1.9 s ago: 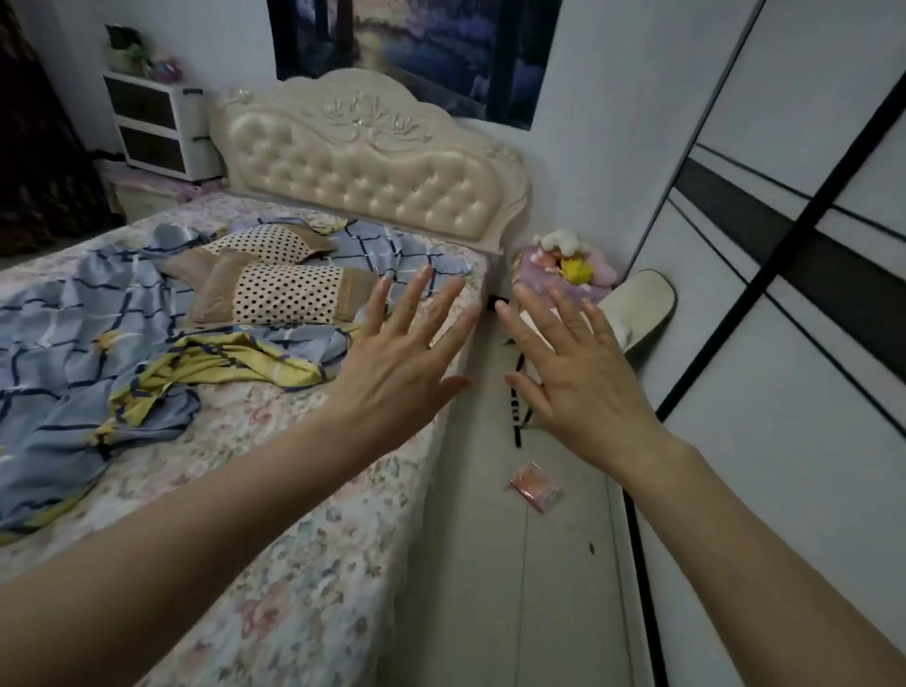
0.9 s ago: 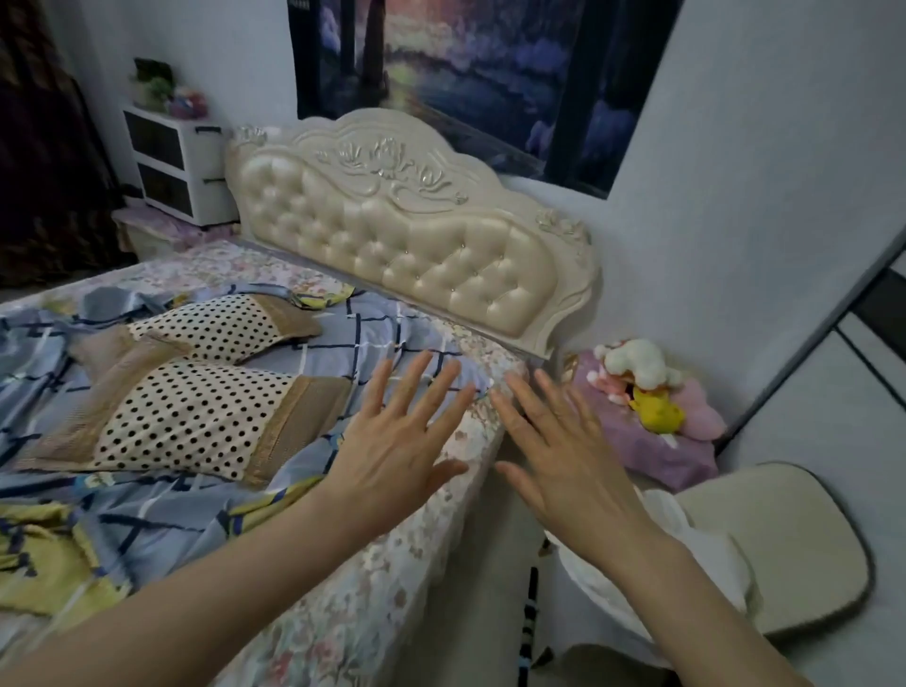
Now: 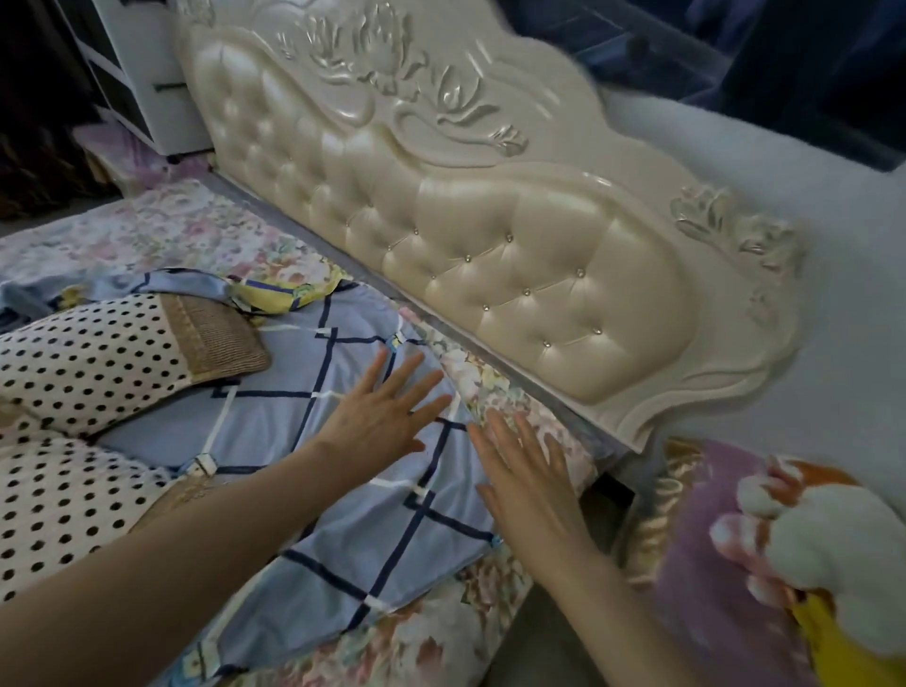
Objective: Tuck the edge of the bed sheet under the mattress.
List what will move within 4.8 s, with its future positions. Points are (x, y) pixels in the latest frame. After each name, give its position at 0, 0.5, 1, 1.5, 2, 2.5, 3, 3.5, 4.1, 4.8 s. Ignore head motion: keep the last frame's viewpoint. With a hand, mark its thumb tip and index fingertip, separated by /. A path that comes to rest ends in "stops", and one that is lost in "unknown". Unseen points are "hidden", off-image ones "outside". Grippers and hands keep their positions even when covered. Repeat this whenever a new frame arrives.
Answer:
blue patterned bed sheet: (290, 411) (290, 411) (324, 409) (362, 421) (366, 474) (380, 483) (403, 444) (416, 427) (358, 440) (357, 479)
left hand: (419, 447)/(444, 391) (450, 401)/(481, 395) (484, 416)/(487, 419) (521, 409)/(528, 409) (439, 360)/(436, 359) (440, 350)/(447, 337) (522, 465)/(543, 436) (538, 444)/(562, 428) (451, 497)/(464, 477) (375, 623)/(376, 599)
right hand: (477, 495)/(476, 427) (486, 436)/(483, 428) (499, 462)/(497, 434) (560, 446)/(556, 423) (476, 383)/(470, 378) (473, 367)/(469, 365) (570, 457)/(569, 433) (579, 457)/(572, 446) (501, 504)/(494, 503) (464, 575)/(453, 572)

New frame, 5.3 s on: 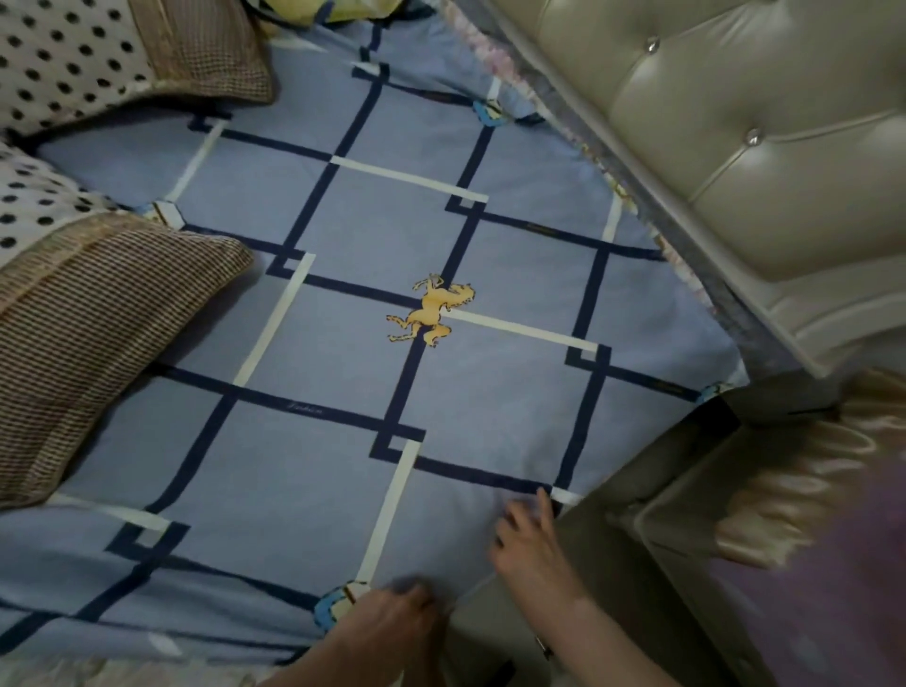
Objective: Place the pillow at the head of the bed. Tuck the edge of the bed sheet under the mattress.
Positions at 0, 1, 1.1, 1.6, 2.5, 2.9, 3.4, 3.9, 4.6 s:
blue patterned bed sheet: (368, 354) (122, 158) (122, 158) (122, 158) (122, 158) (122, 158) (16, 362) (15, 363) outside
polka-dot pillow: (64, 290) (12, 275) (23, 284) (70, 261) (442, 193) stops
left hand: (405, 656)/(411, 641) outside outside outside (348, 197)/(422, 123) (135, 419)/(182, 359) outside/(20, 654) (38, 619)/(51, 596) outside
right hand: (523, 576)/(506, 552) outside outside (19, 221)/outside (503, 257)/(476, 179) (300, 431)/(259, 354) outside/(71, 658) (113, 626)/(99, 618) outside

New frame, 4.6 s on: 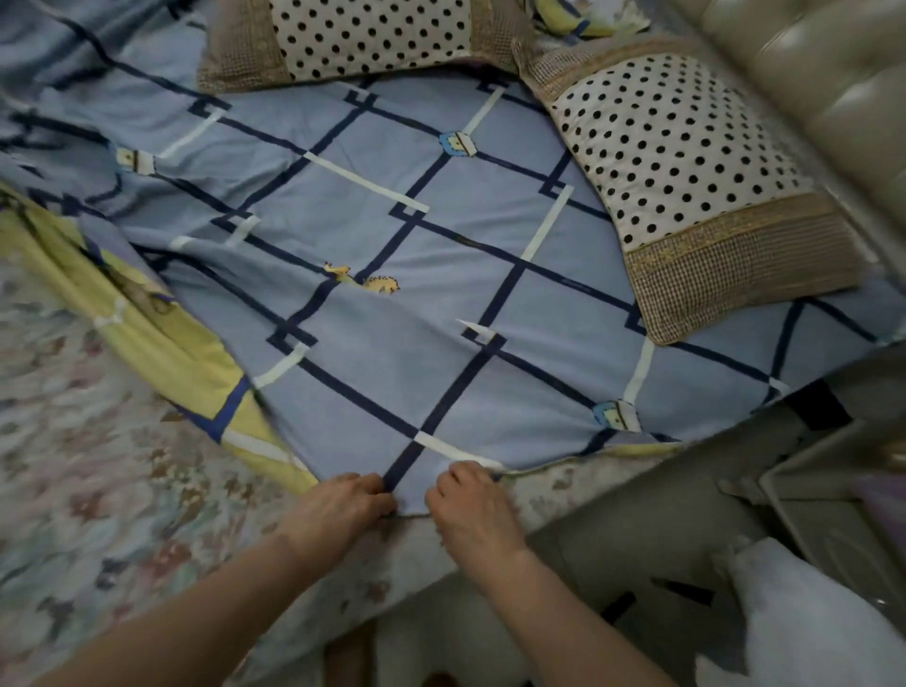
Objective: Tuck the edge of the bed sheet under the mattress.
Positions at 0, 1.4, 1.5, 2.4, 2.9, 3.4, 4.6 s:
blue patterned bed sheet: (340, 241) (218, 226) (221, 225) outside outside outside outside
left hand: (369, 551)/(384, 532) (173, 397)/(209, 373) (181, 387)/(206, 373) outside outside outside outside
right hand: (456, 547)/(447, 529) (210, 454)/(223, 412) (209, 444)/(228, 431) outside outside outside outside

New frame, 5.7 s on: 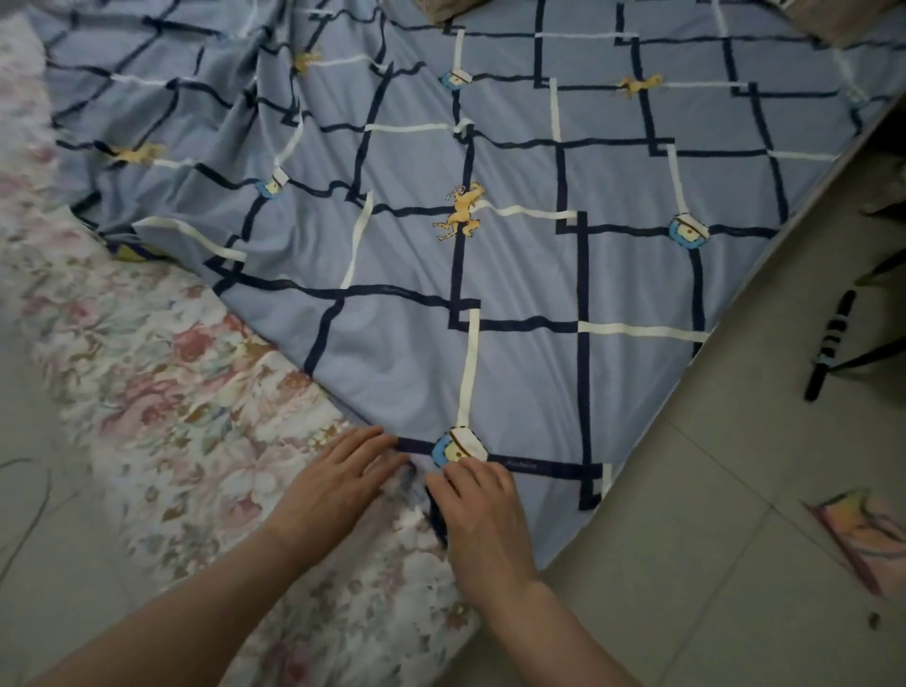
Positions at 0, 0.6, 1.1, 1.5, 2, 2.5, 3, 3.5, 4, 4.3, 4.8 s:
blue patterned bed sheet: (418, 177) (355, 229) (293, 192) (270, 187) (251, 201) (127, 253) (173, 361) (210, 357) (211, 212) (236, 225) (179, 219)
left hand: (378, 486)/(397, 454) (339, 404)/(351, 398) (298, 438)/(305, 436) (288, 430)/(297, 432) (243, 473)/(256, 470) (100, 509)/(124, 491) (76, 684)/outside (110, 676)/(154, 665) (44, 400)/(87, 375) (97, 350)/(118, 353) outside/(17, 361)
right hand: (444, 511)/(430, 484) (357, 480)/(358, 442) (309, 474)/(325, 436) (288, 458)/(302, 431) (266, 548)/(242, 538) outside unknown

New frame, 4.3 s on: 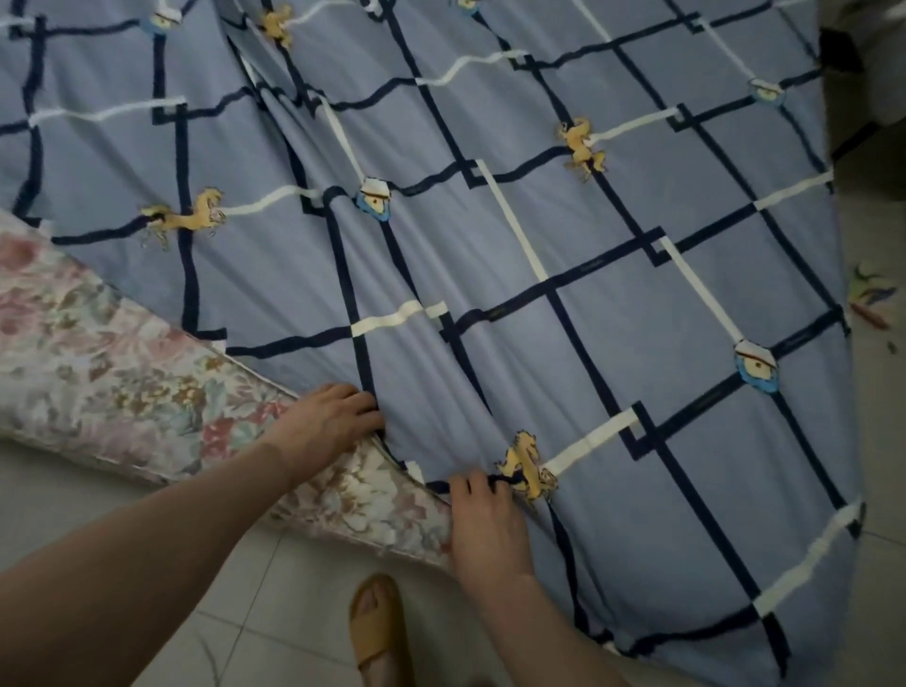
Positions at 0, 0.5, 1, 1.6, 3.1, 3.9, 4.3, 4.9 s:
blue patterned bed sheet: (467, 227) (442, 239) (357, 194) (307, 109) (175, 192) (108, 115) (94, 139) outside
left hand: (348, 440)/(377, 430) (278, 509)/(287, 498) (234, 540)/(280, 498) (50, 338)/(105, 268) outside outside outside outside
right hand: (457, 577)/(463, 516) (395, 593)/(385, 569) (343, 585)/(356, 553) (136, 359)/(167, 281) outside/(27, 415) outside outside outside

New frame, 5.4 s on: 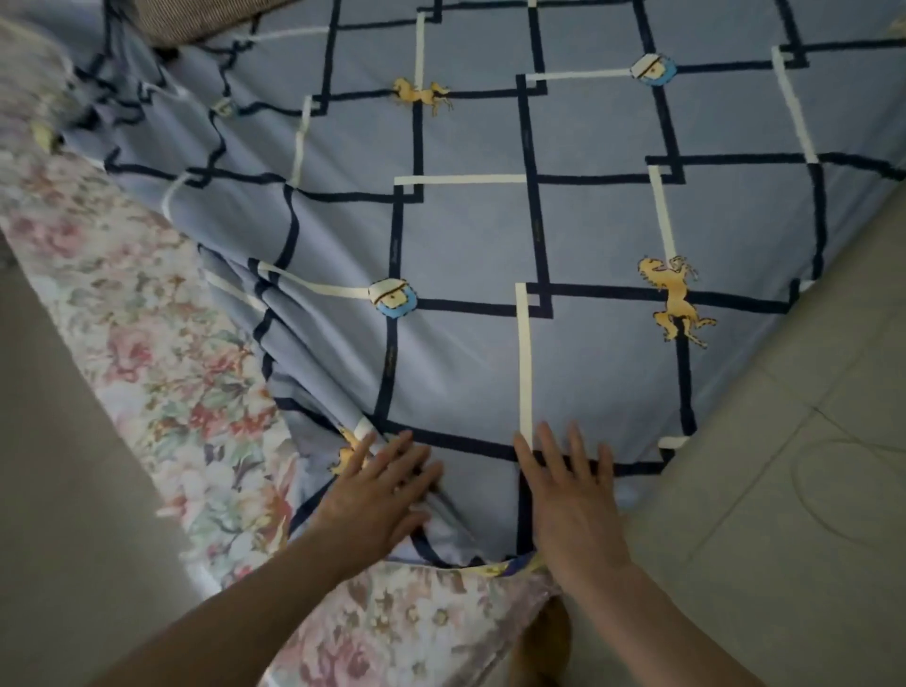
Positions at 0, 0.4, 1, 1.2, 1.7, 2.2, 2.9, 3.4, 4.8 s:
blue patterned bed sheet: (510, 227) (433, 255) (375, 245) (355, 238) (260, 314) (253, 343) (257, 396) (235, 261) (137, 221)
left hand: (426, 515)/(433, 470) (253, 431)/(293, 393) (255, 398)/(274, 389) (210, 436)/(241, 429) (173, 525)/(201, 520) (189, 621)/(238, 622) (211, 661)/(259, 666) (92, 456)/(137, 421) (47, 343)/(51, 356)
right hand: (555, 515)/(530, 440) (282, 506)/(311, 454) (327, 533)/(317, 513) (327, 570)/(310, 553) outside unknown

